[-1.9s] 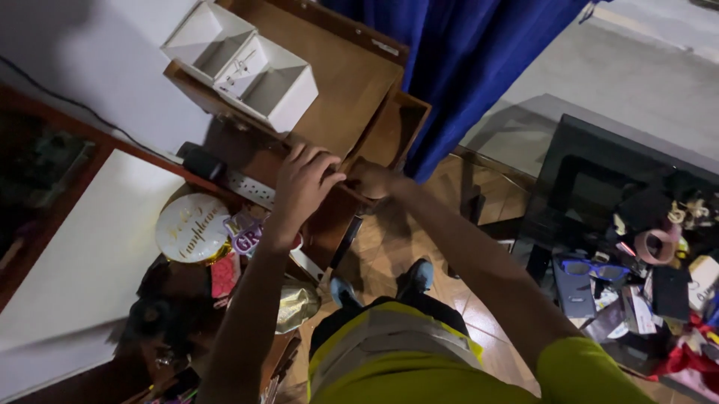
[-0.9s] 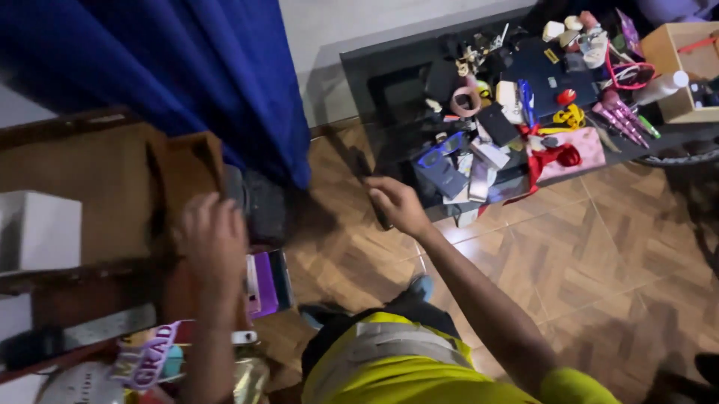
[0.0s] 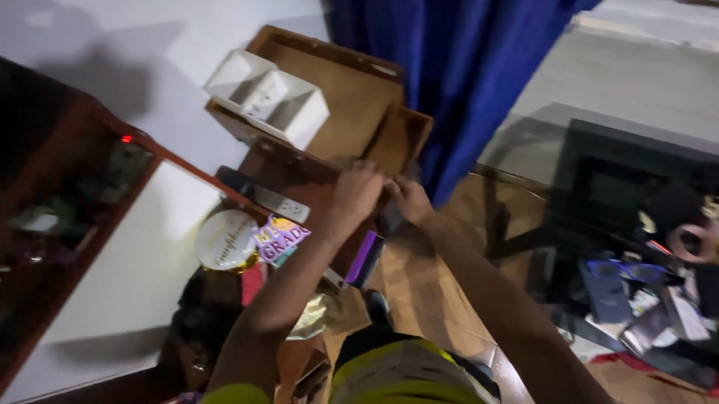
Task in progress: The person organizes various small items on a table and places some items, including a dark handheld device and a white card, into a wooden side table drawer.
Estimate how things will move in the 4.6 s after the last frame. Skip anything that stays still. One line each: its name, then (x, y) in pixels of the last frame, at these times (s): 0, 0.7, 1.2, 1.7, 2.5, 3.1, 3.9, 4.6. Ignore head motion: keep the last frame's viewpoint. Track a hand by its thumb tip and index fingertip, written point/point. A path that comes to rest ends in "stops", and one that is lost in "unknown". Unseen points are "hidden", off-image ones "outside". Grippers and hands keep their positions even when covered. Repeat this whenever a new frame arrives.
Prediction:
blue-framed sunglasses: (624, 270) (624, 270) (624, 270) (624, 270) (647, 263) (653, 248) (605, 213) (586, 210)
left hand: (377, 178)/(379, 179) (350, 175)/(349, 175) (446, 218)/(449, 214) (608, 316)/(610, 314) (636, 268)/(649, 254) (640, 245)/(655, 239) (603, 221)/(602, 208) (667, 211)/(651, 187)
right hand: (381, 175)/(382, 181) (371, 174)/(395, 186) (459, 230)/(459, 224) (632, 356)/(637, 355) outside outside outside outside

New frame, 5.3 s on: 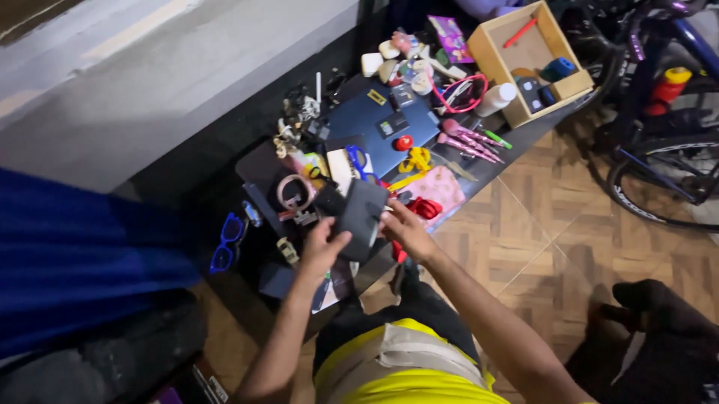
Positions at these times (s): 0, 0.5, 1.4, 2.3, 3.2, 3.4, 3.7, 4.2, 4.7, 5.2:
blue-framed sunglasses: (359, 164) (359, 164) (390, 149) (395, 158) (395, 158) (395, 158) (395, 158) (395, 158) (395, 158) hidden
dark gray power bank: (362, 219) (376, 226) (323, 235) (315, 278) (282, 323) (281, 313) (264, 330) (258, 389) outside outside
navy blue smartphone: (281, 282) (281, 282) (281, 282) (281, 282) (281, 282) (293, 294) (290, 303) (298, 334) outside outside
white Trezor box: (342, 167) (342, 167) (342, 167) (351, 168) (363, 154) stops
left hand: (349, 234)/(337, 218) (366, 235)/(356, 226) (324, 244)/(315, 237) (314, 286)/(300, 287) (277, 330)/(272, 334) (276, 321)/(277, 322) (256, 337)/(255, 334) outside/(244, 386) outside outside
right hand: (378, 215)/(376, 202) (396, 189)/(391, 200) (398, 144)/(391, 157) (366, 185)/(371, 184) (344, 255)/(344, 248) (314, 304)/(320, 284) (310, 308)/(315, 297) (295, 306)/(288, 310) (251, 396)/(238, 378) outside

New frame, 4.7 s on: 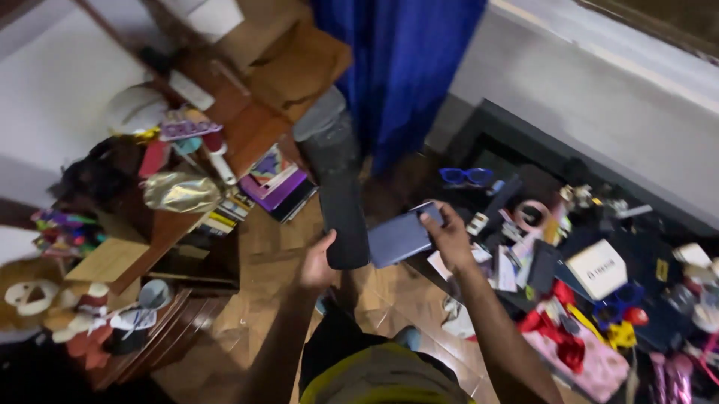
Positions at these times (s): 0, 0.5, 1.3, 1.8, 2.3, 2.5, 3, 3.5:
dark gray power bank: (345, 224) (275, 181) (295, 96) (301, 81) (309, 77) (309, 77) hidden hidden
navy blue smartphone: (403, 235) (329, 184) (325, 108) (357, 124) (361, 111) (350, 94) (307, 55) (302, 48)
left hand: (342, 225)/(352, 221) (273, 193)/(271, 179) (287, 102)/(290, 89) (289, 80)/(291, 86) (309, 77)/(317, 89) (315, 83)/(312, 92) (306, 81)/(302, 80) (301, 74)/(295, 68)
right hand: (423, 215)/(426, 203) (342, 147)/(345, 145) (343, 72)/(355, 88) (371, 138)/(388, 112) (385, 114)/(386, 113) (376, 98)/(377, 97) (307, 75)/(324, 53) (301, 68)/(311, 42)

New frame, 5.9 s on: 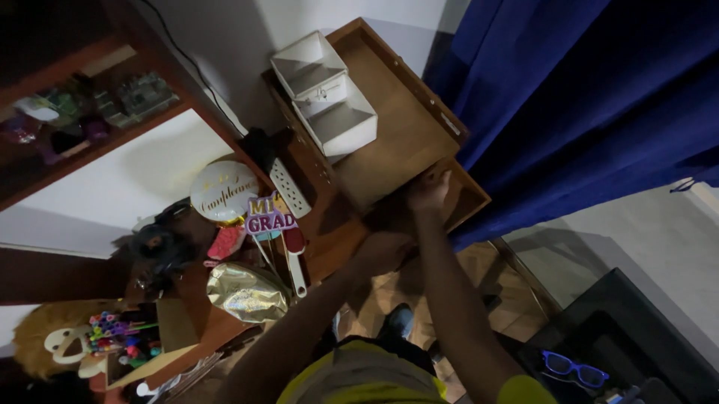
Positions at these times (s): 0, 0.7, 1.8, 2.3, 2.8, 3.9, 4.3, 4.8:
left hand: (412, 244)/(409, 250) (404, 257)/(416, 250) outside outside outside outside outside outside
right hand: (451, 167)/(430, 153) (451, 175)/(429, 184) outside outside outside outside outside outside

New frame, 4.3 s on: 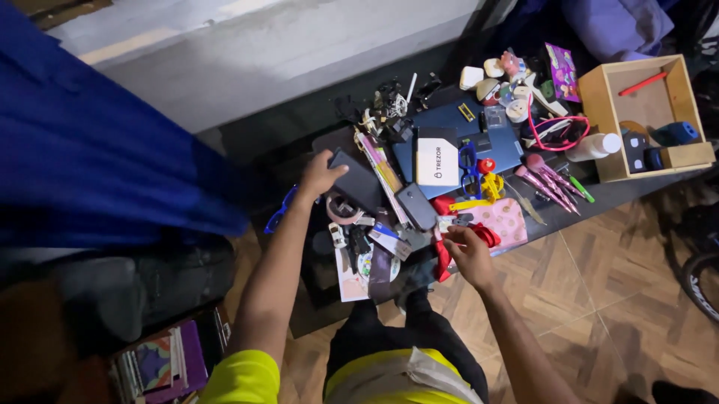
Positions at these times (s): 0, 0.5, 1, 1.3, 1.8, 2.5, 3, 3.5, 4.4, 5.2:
large black tablet-like device: (358, 182) (370, 198) (430, 203) (431, 200) (377, 270) outside (78, 384) (35, 333) (42, 308) (22, 322)
left hand: (348, 166)/(332, 154) (359, 177)/(344, 147) (422, 198)/(399, 181) (416, 206)/(377, 181) (375, 269)/(318, 255) outside (68, 401)/(80, 389) (22, 356)/(38, 357) (25, 325)/(31, 332) (21, 334)/(43, 330)
right hand: (444, 242)/(448, 228) (405, 231)/(423, 181) (440, 228)/(444, 203) (449, 224)/(449, 204) (397, 260)/(393, 261) outside (99, 391)/(102, 367) (34, 330)/(46, 311) (101, 309)/(100, 296) (39, 345)/(1, 318)

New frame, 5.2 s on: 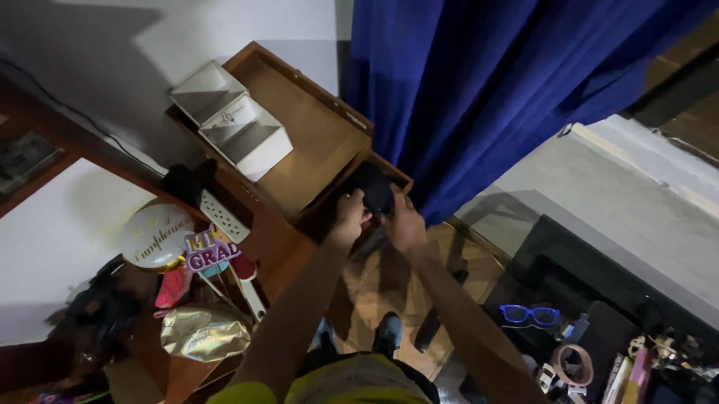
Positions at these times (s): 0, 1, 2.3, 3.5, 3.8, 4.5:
large black tablet-like device: (372, 189) (367, 211) (374, 217) (371, 221) (363, 213) (335, 203)
left hand: (360, 191)/(356, 196) (369, 218)/(353, 217) (377, 230)/(375, 235) (344, 232)/(340, 234) (348, 234)/(348, 235) (347, 204)/(347, 209)
right hand: (380, 217)/(390, 185) (385, 217)/(393, 204) (412, 235)/(416, 220) (407, 210)/(404, 201) (389, 207)/(393, 196) (341, 190)/(349, 190)

